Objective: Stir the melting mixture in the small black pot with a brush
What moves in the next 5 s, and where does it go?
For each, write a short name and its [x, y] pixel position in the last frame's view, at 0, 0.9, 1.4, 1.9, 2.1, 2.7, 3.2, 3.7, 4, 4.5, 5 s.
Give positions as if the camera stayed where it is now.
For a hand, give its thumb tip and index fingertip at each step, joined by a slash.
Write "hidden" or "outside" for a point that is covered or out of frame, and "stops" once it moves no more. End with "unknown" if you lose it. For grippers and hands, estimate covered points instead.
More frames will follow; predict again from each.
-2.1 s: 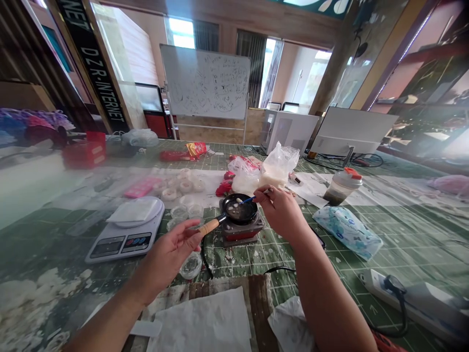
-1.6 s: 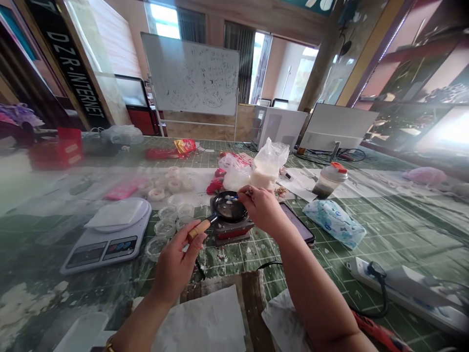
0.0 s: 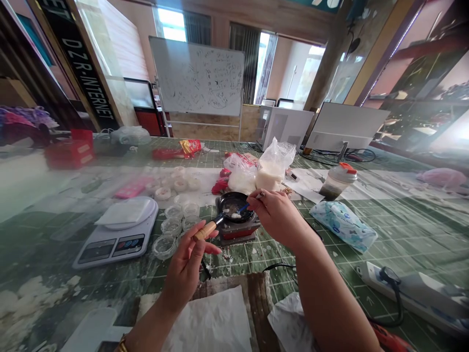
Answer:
right hand: [254, 199]/[252, 205] [248, 199]/[245, 204] [247, 195]/[245, 199] [246, 197]/[243, 201] [249, 196]/[247, 202] [255, 196]/[253, 203] [254, 197]/[252, 204] [259, 195]/[258, 204] [250, 199]/[248, 205] [249, 195]/[247, 200] [248, 197]/[246, 201]

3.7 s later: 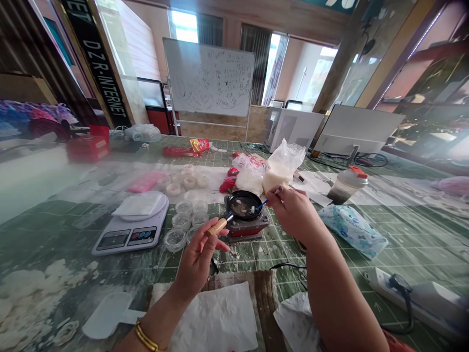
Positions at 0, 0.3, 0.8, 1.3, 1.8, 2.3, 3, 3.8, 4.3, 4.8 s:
thin blue brush: [266, 201] [258, 204] [257, 197] [253, 200] [251, 196] [261, 196] [258, 200] [257, 204] [256, 205] [251, 197]
right hand: [270, 194]/[268, 202] [261, 197]/[258, 203] [259, 194]/[257, 199] [259, 195]/[256, 199] [256, 195]/[252, 198] [264, 193]/[261, 197] [263, 196]/[261, 203] [261, 198]/[259, 204] [260, 198]/[258, 205] [255, 195]/[250, 197]

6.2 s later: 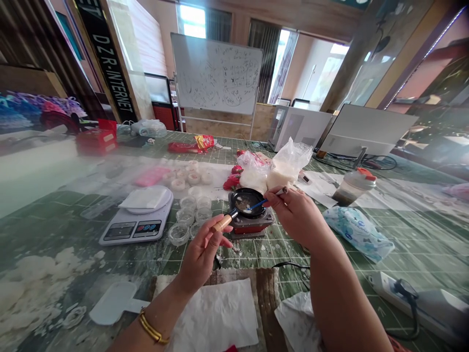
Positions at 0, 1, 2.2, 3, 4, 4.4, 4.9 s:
thin blue brush: [264, 201] [250, 196] [261, 199] [266, 201] [263, 199] [260, 197] [257, 198]
right hand: [268, 195]/[264, 203] [257, 196]/[252, 197] [266, 194]/[263, 199] [271, 195]/[267, 201] [267, 195]/[264, 200] [265, 195]/[261, 199] [263, 195]/[258, 199]

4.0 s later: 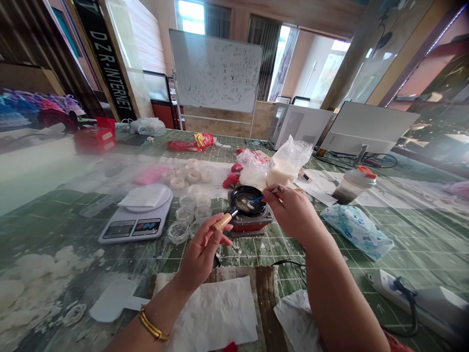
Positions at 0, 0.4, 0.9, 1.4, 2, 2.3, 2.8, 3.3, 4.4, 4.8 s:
thin blue brush: [262, 198] [260, 196] [257, 196] [263, 198] [259, 200] [253, 196] [256, 195] [256, 198] [259, 199] [267, 194]
right hand: [267, 193]/[264, 198] [265, 193]/[261, 197] [262, 193]/[258, 197] [268, 192]/[265, 199] [264, 195]/[261, 202] [259, 195]/[254, 197] [260, 193]/[256, 195] [260, 195]/[255, 198] [266, 195]/[262, 200] [273, 190]/[269, 195]

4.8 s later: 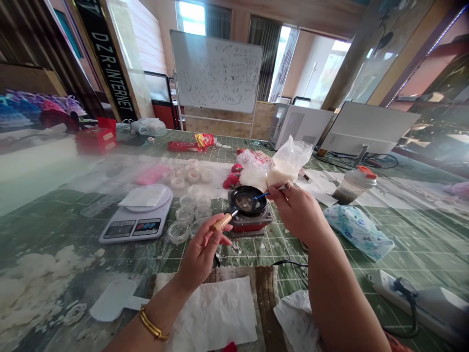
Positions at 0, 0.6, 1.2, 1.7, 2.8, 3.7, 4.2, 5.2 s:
thin blue brush: [266, 194] [263, 200] [267, 196] [255, 202] [251, 201] [266, 192] [255, 197] [258, 204]
right hand: [272, 190]/[268, 195] [265, 195]/[261, 202] [268, 193]/[265, 198] [261, 197]/[256, 202] [261, 196]/[256, 201] [269, 190]/[265, 193] [261, 195]/[256, 198] [263, 199]/[257, 202]

